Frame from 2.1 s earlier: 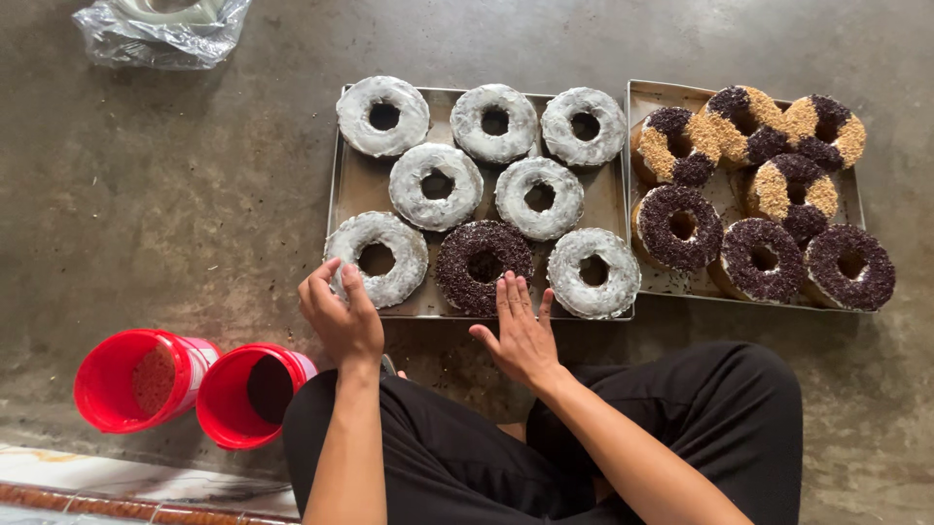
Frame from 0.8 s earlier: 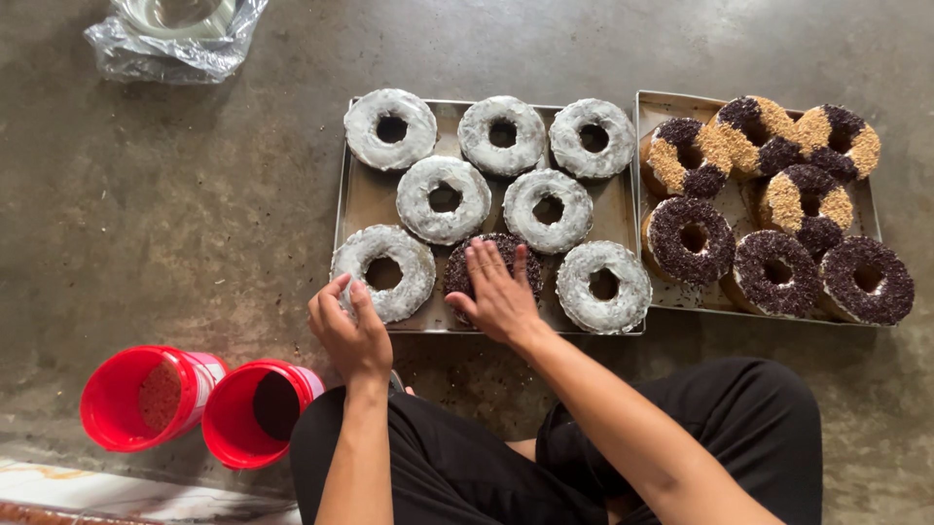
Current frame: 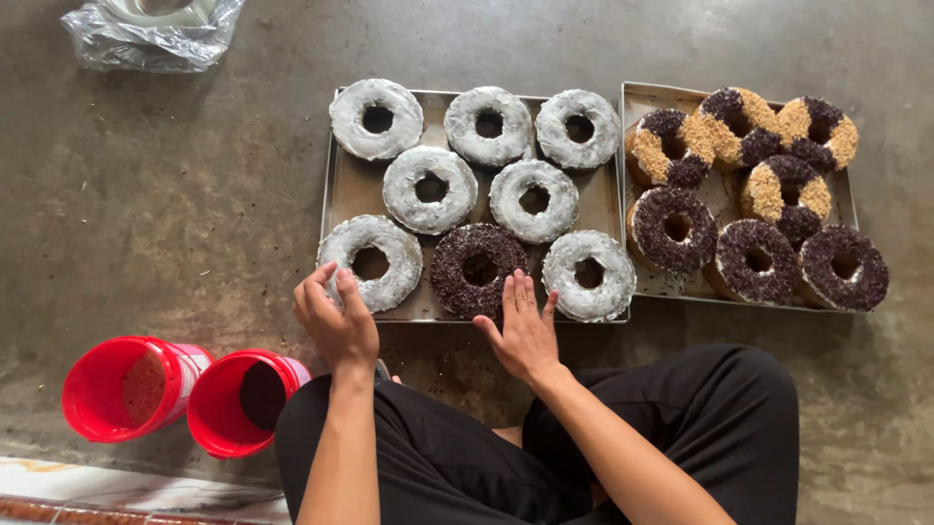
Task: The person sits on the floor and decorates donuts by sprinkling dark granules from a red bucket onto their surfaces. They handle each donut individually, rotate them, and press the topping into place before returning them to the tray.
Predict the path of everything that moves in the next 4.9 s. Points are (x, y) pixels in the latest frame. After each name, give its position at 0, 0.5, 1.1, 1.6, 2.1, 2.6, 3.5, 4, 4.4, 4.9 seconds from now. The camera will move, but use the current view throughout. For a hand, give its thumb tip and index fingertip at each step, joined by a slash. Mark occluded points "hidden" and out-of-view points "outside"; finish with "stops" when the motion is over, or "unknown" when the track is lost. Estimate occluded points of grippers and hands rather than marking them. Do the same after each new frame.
left hand: (344, 275)/(333, 268) (342, 275)/(331, 267) (344, 274)/(332, 268) (343, 274)/(333, 267) (345, 272)/(336, 265) (359, 282)/(339, 273) (380, 288)/(367, 280) (412, 316)/(419, 323) (418, 307)/(418, 312) (430, 307)/(429, 313)
right hand: (479, 318)/(516, 275) (455, 348)/(483, 292) (431, 341)/(448, 284) (480, 316)/(509, 271) (477, 287)/(509, 245) (505, 280)/(505, 268) (468, 274)/(461, 256) (499, 298)/(487, 281) (526, 293)/(520, 275) (510, 268)/(519, 275)

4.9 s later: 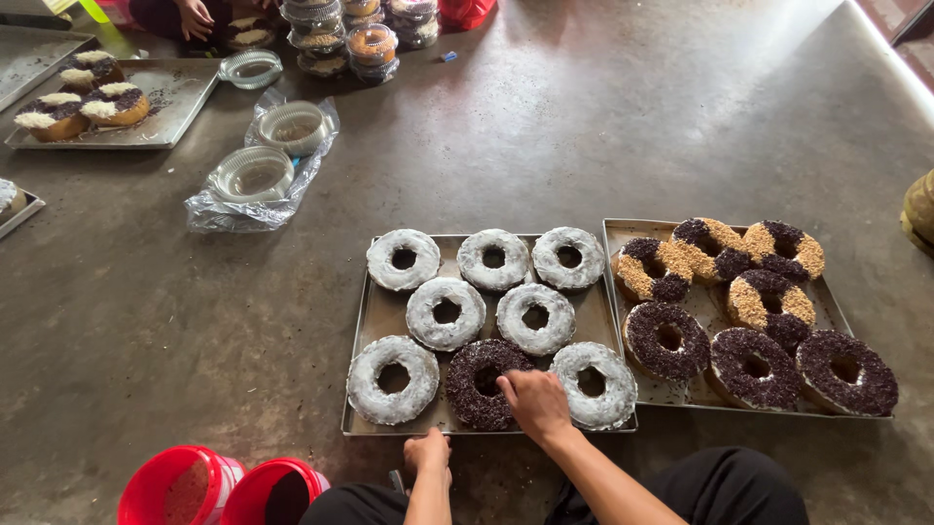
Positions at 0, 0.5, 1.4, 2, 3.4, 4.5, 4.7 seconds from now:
red bucket of dark sprinkles: (274, 496) (274, 496) (274, 496) (280, 497) (527, 479) (542, 488) (542, 488)
left hand: (434, 429)/(434, 435) (346, 408)/(345, 415) (265, 423)/(230, 446) (246, 485)/(232, 483) (497, 453)/(491, 444) (458, 424)/(457, 432) (438, 420)/(435, 428)
right hand: (500, 381)/(511, 389) (542, 399)/(533, 392) (589, 407)/(578, 400) (588, 410)/(577, 404) (525, 489)/(520, 483) (533, 500)/(534, 501) (535, 492)/(539, 497)

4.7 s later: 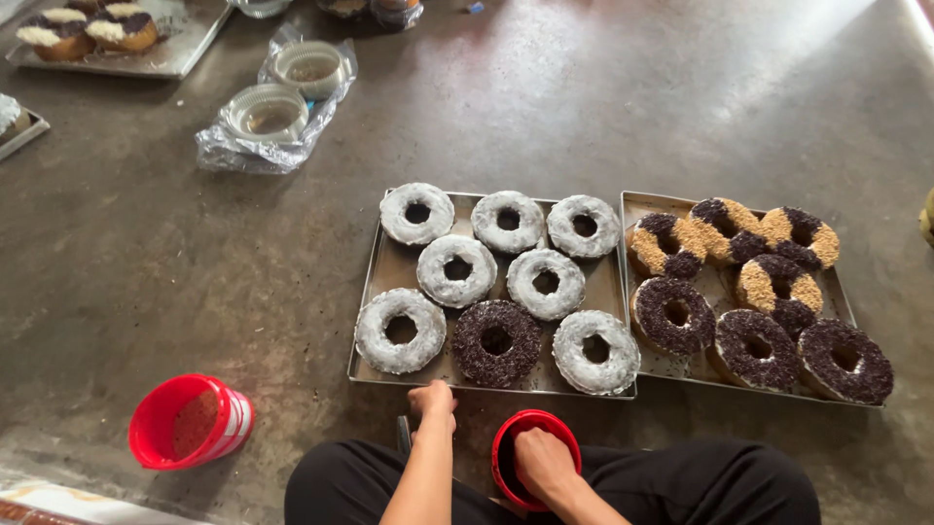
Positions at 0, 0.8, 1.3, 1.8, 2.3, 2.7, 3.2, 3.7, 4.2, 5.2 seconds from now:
red bucket of dark sprinkles: (536, 458) (536, 458) (536, 458) (536, 458) (536, 458) (532, 442) (519, 434) (514, 432) (520, 427) (519, 440)
metal tray with seven white donuts and one chocolate donut: (496, 289) (496, 289) (492, 279) (468, 285) (484, 277) stops
left hand: (436, 379)/(431, 387) (456, 380)/(459, 383) (451, 377)/(455, 375) (388, 355)/(387, 365) (487, 388)/(484, 403) (501, 425)/(502, 405) (491, 420)/(484, 403) (490, 406)/(487, 396) stops
right hand: (523, 455)/(527, 460) (510, 451)/(508, 447) (506, 438)/(507, 441) (505, 457)/(506, 458) (506, 453)/(505, 452) (504, 441)/(511, 440) (485, 442)/(486, 434) (493, 431)/(489, 424) (503, 417)/(511, 423) (501, 422)/(510, 431)

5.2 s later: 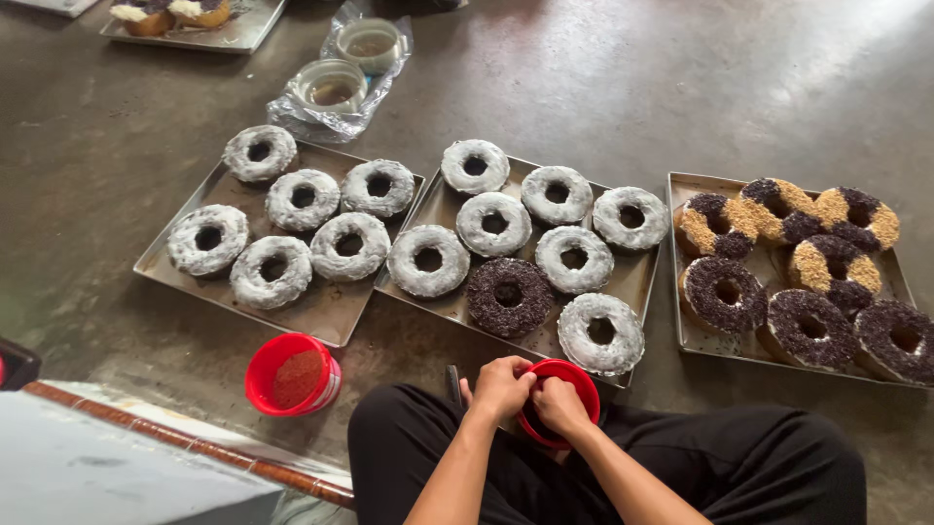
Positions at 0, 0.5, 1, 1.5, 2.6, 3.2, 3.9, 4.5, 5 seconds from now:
red bucket of dark sprinkles: (556, 403) (549, 383) (536, 369) stops
left hand: (533, 374)/(530, 365) (523, 357)/(521, 352) (455, 303)/(448, 294) (421, 290)/(426, 294) (422, 287)/(426, 295) (424, 286)/(429, 292) stops
right hand: (536, 388)/(544, 397) (535, 346)/(533, 374) (594, 287)/(598, 317) (622, 251)/(615, 271) (602, 270)/(598, 291) (604, 275)/(600, 297) (644, 294)/(638, 318) (656, 286)/(654, 310) (641, 254)/(641, 276)

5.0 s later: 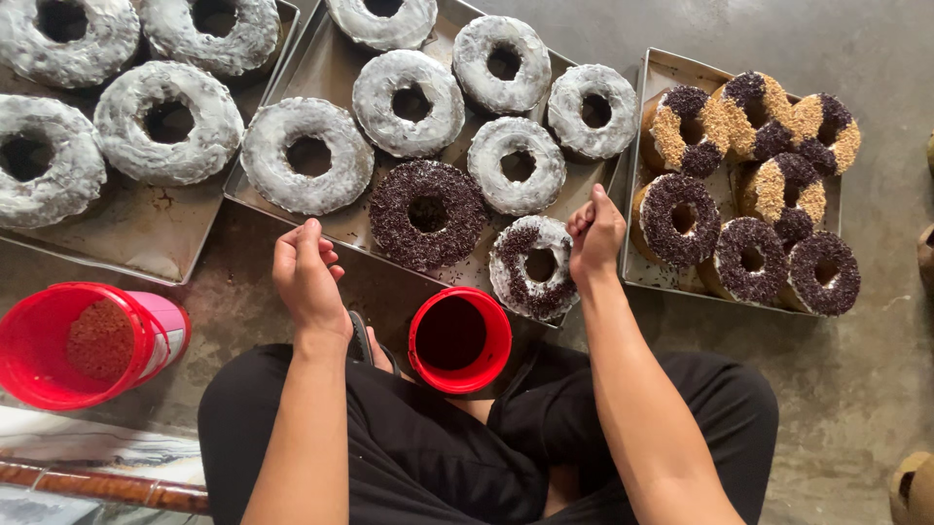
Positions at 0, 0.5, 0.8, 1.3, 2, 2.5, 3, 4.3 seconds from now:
left hand: (310, 223)/(318, 233) (421, 257)/(422, 266) (427, 298)/(433, 289) (433, 311)/(436, 295) (427, 313)/(426, 298) (414, 298)/(404, 282) (399, 276)/(392, 267) (410, 256)/(403, 252)
right hand: (601, 189)/(594, 218) (583, 205)/(585, 246) (434, 325)/(433, 339) (432, 340)/(436, 336) (433, 322)/(439, 328) (436, 313)/(449, 321) (531, 270)/(537, 301) (610, 183)/(596, 206)

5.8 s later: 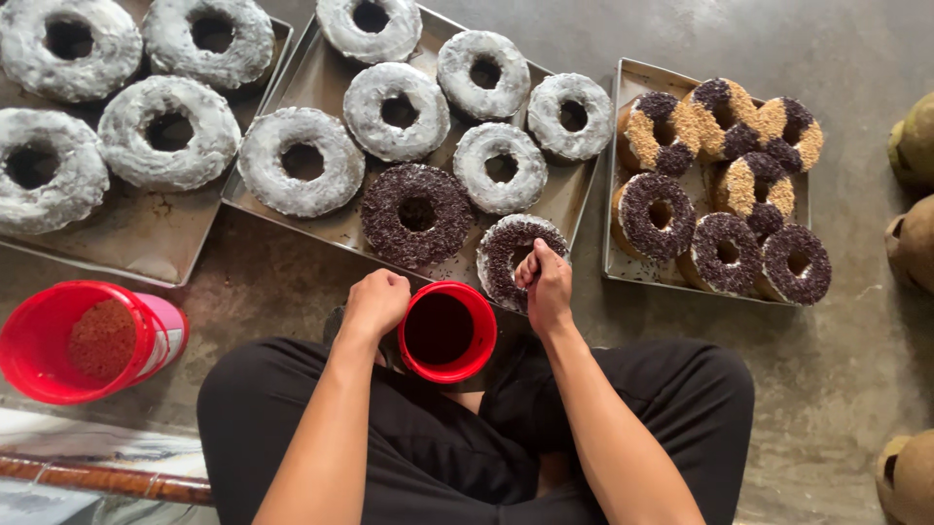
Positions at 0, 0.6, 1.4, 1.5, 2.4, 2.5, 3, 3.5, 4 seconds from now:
left hand: (396, 277)/(397, 282) (417, 285)/(418, 292) (412, 281)/(402, 277) (394, 294)/(394, 295) (397, 303)/(396, 299) (390, 290)/(387, 283) (372, 268)/(370, 266) (378, 262)/(375, 260) (378, 261)/(375, 259)
right hand: (540, 241)/(537, 268) (589, 243)/(580, 267) (559, 244)/(561, 263) (471, 278)/(472, 298) (404, 339)/(402, 347) (409, 343)/(414, 346) (557, 239)/(562, 266) (612, 219)/(599, 237) (595, 183)/(584, 203)

